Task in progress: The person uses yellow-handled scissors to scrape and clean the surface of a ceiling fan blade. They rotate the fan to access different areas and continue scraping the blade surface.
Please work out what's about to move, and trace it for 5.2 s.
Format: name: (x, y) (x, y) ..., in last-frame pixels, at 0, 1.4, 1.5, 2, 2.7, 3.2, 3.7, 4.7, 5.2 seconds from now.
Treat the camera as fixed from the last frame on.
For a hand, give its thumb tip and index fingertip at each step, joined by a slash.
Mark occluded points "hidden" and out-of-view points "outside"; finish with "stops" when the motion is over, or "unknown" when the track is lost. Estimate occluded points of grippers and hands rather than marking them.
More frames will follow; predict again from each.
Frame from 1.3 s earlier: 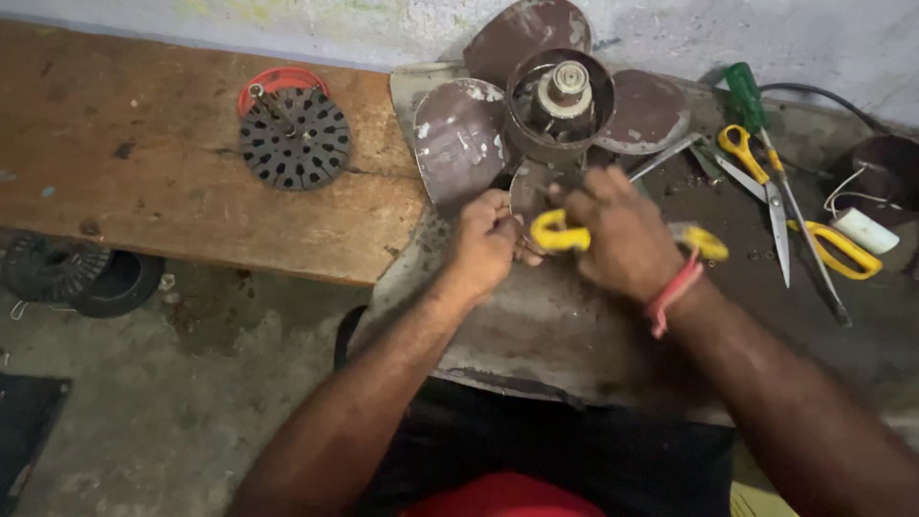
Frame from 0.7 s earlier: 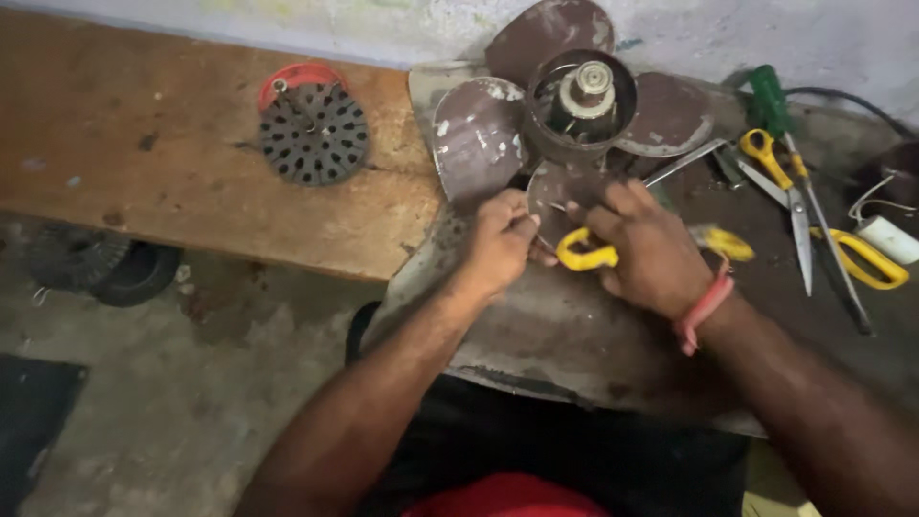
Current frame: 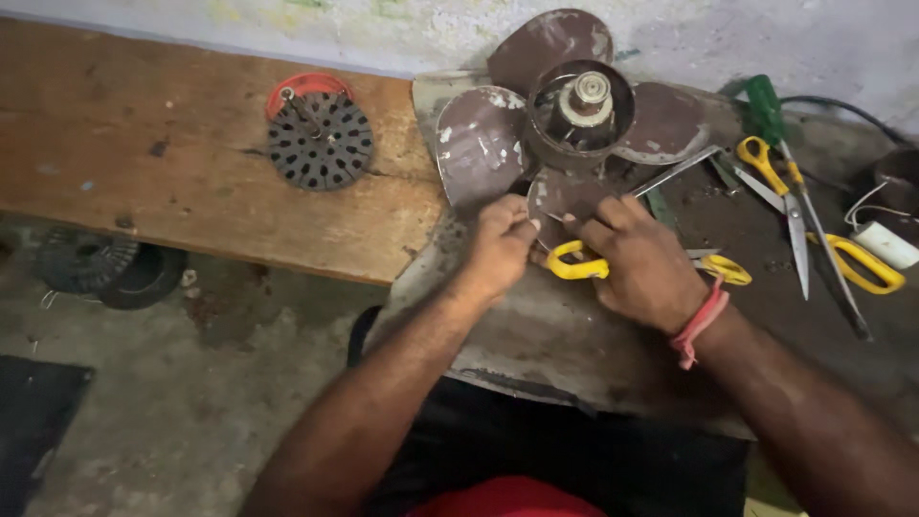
large yellow-handled scissors: (639, 254) (634, 221) (633, 234) (632, 256) (626, 228) (637, 254) (644, 232) (631, 240) (643, 258)
right hand: (593, 260)/(564, 214) (597, 247)/(570, 202) (593, 242)/(570, 204) (591, 262)/(561, 214) (590, 243)/(566, 198) (592, 256)/(562, 209) (607, 254)/(584, 208) (604, 253)/(575, 211) (592, 259)/(571, 214)

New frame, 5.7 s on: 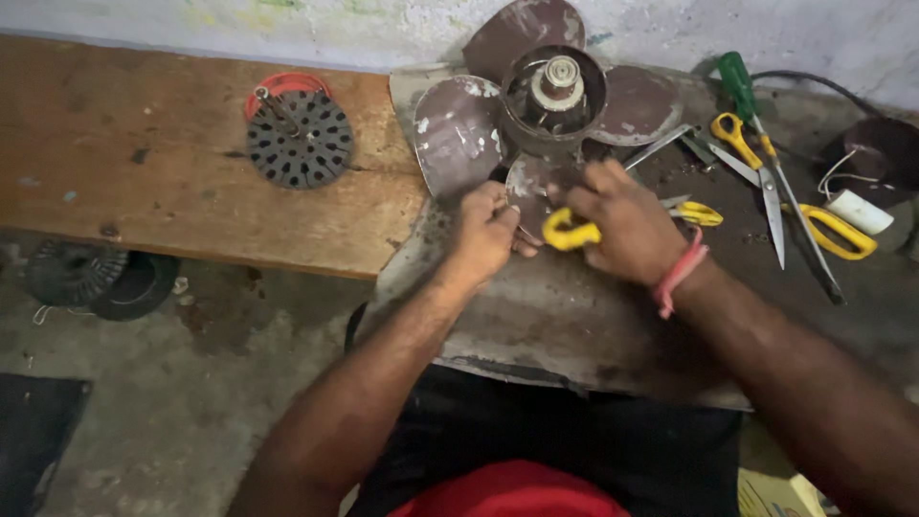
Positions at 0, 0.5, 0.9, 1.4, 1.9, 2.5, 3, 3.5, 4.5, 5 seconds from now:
large yellow-handled scissors: (622, 221) (623, 212) (626, 215) (627, 227) (623, 231) (617, 197) (609, 208) (617, 239) (621, 238) (648, 236)
left hand: (518, 207)/(529, 200) (517, 204)/(524, 200) (520, 206)/(529, 198) (519, 208)/(527, 205) (520, 204)/(524, 193) (514, 203)/(521, 198) (517, 204)/(529, 195) (522, 203)/(528, 199) (528, 215)/(532, 191) (522, 158)/(527, 174)
right hand: (592, 247)/(555, 199) (589, 234)/(555, 196) (593, 235)/(558, 196) (596, 249)/(565, 204) (585, 241)/(552, 198) (577, 217)/(550, 175) (574, 223)/(550, 179) (580, 249)/(547, 207) (595, 255)/(554, 216) (631, 267)/(576, 222)

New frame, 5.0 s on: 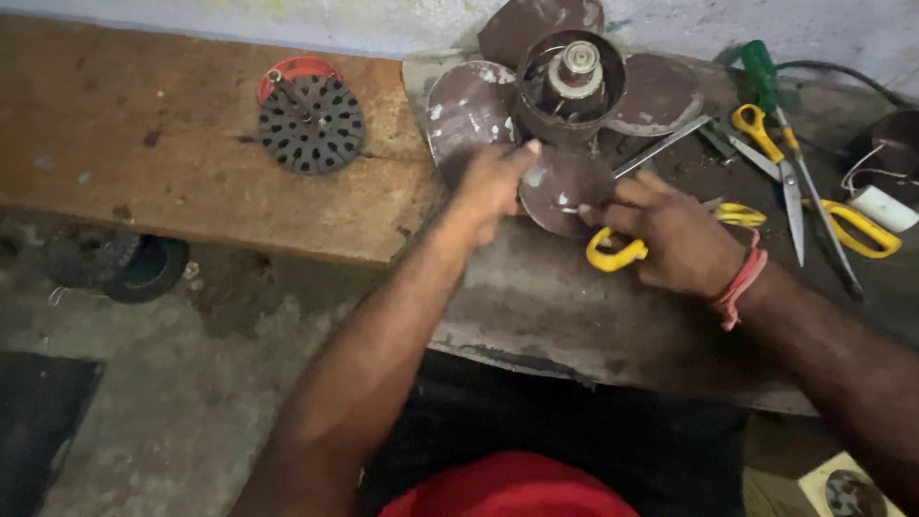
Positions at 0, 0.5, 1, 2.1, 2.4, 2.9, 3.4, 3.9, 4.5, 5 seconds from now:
large yellow-handled scissors: (661, 236) (638, 220) (661, 237) (632, 214) (638, 220) (643, 229) (643, 252) (649, 258) (638, 208) (630, 215)
left hand: (532, 153)/(537, 170) (538, 160)/(554, 169) (537, 160)/(549, 173) (537, 159)/(549, 170) (538, 161)/(551, 175) (539, 162)/(548, 176) (539, 159)/(555, 169) (539, 160)/(553, 171) (538, 161)/(550, 176) (534, 153)/(546, 169)
right hand: (643, 266)/(587, 220) (622, 255)/(567, 203) (634, 266)/(580, 215) (610, 248)/(561, 196) (615, 261)/(571, 206) (613, 260)/(572, 208) (613, 275)/(577, 219) (604, 270)/(572, 225) (604, 235)/(571, 190) (608, 244)/(566, 198)

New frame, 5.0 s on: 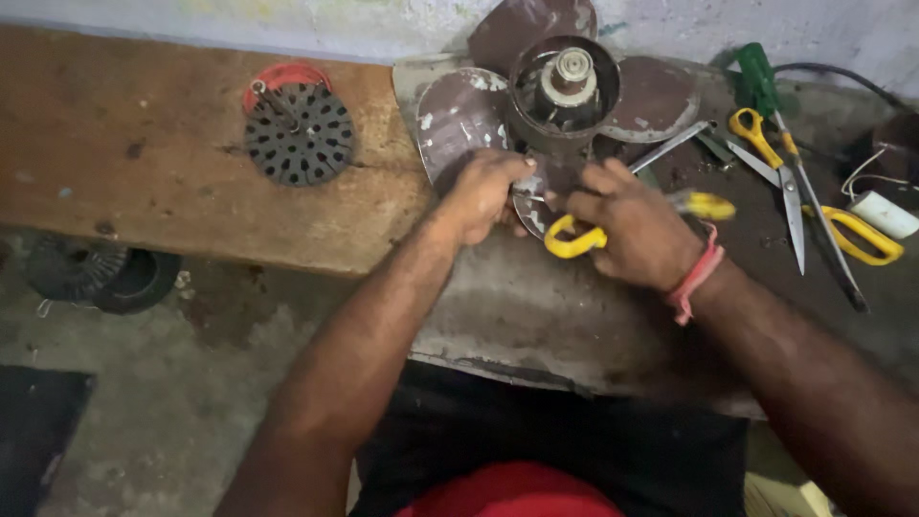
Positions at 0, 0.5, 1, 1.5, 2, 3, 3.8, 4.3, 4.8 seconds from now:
large yellow-handled scissors: (626, 224) (642, 238) (653, 257) (642, 251) (622, 218) (645, 243) (629, 242) (633, 239) (638, 223)
left hand: (528, 159)/(540, 175) (530, 161)/(542, 178) (531, 163)/(539, 181) (532, 162)/(542, 179) (533, 160)/(547, 178) (530, 161)/(542, 174) (518, 130)/(548, 166) stops
right hand: (604, 253)/(560, 207) (614, 268)/(562, 219) (617, 273)/(564, 225) (612, 284)/(562, 233) (605, 262)/(557, 211) (615, 267)/(567, 220) (600, 258)/(555, 221) (608, 261)/(571, 231) (615, 259)/(574, 218)

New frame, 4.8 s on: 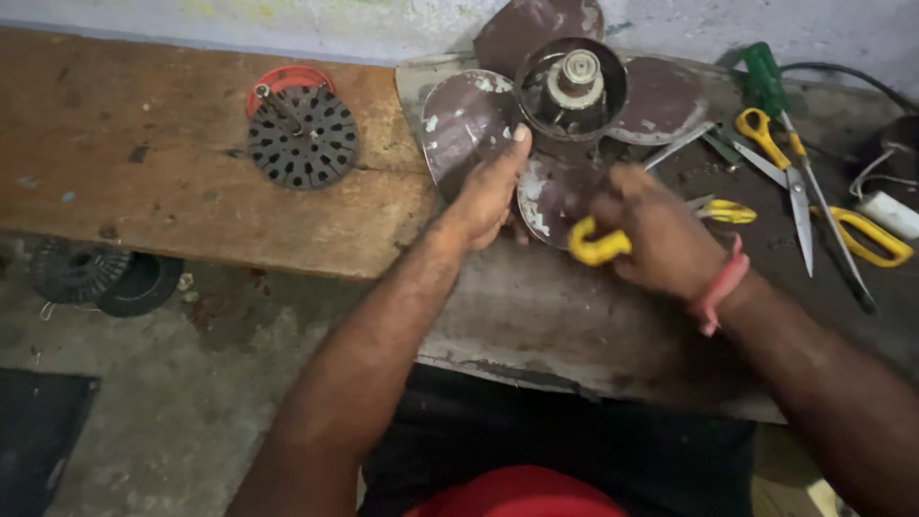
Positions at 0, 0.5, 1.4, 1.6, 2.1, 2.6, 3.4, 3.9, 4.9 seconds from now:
large yellow-handled scissors: (646, 227) (675, 251) (760, 207) (788, 209) (777, 202) (757, 198) (754, 199) (743, 207) (752, 209)
left hand: (520, 134)/(556, 168) (522, 123)/(509, 131) (706, 102)/(703, 127) (736, 82)/(706, 93) (575, 127)/(590, 107) (573, 183)/(514, 172) (646, 343)/(640, 283) (622, 303)/(586, 224) (543, 214)/(548, 211)
right hand: (623, 262)/(582, 221) (631, 261)/(601, 220) (710, 220)/(744, 165) (731, 216)/(801, 166) (726, 194)/(793, 165) (713, 198)/(776, 170) (719, 219)/(769, 174) (736, 214)/(757, 179) (718, 223)/(768, 185)

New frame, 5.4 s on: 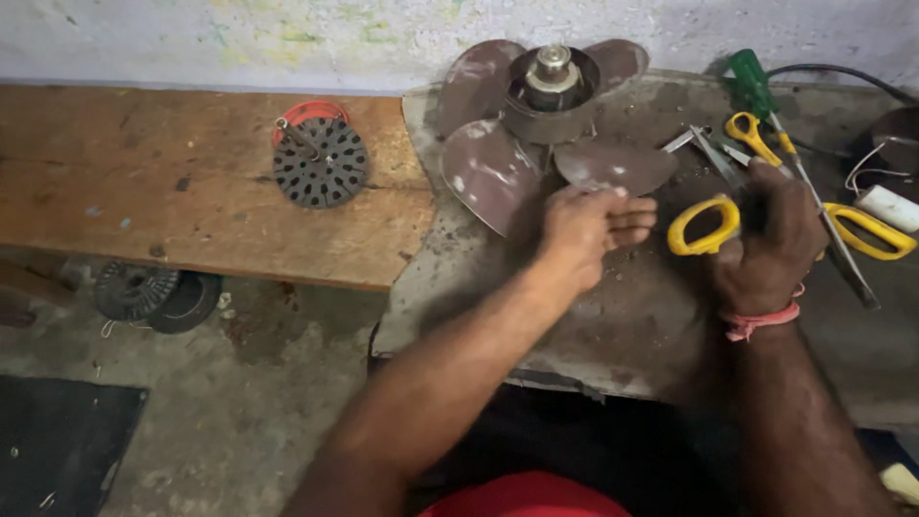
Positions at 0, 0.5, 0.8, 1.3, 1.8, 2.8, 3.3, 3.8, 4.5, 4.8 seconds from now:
brown four-blade metal fan: (547, 109) (543, 111) (549, 110) (537, 108) (495, 99) (517, 109) (524, 107) (522, 108) (511, 103) (492, 97)
large yellow-handled scissors: (738, 204) (748, 216) (712, 235) (645, 221) (599, 250) (609, 205) (601, 211) (602, 262) (607, 216) (604, 252)
left hand: (617, 190)/(621, 188) (487, 183)/(466, 167) (540, 194)/(544, 186) (545, 208)/(534, 180) (488, 216)/(492, 181) (495, 214)/(495, 184) (493, 214)/(500, 187) (491, 213)/(500, 189) (477, 215)/(487, 186) (472, 210)/(483, 181)
right hand: (720, 209)/(750, 179) (724, 196)/(743, 186) (685, 231)/(679, 191) (631, 233)/(601, 190) (593, 269)/(586, 243) (606, 231)/(601, 206) (597, 232)/(591, 211) (603, 274)/(585, 243) (597, 234)/(593, 212) (602, 282)/(587, 245)

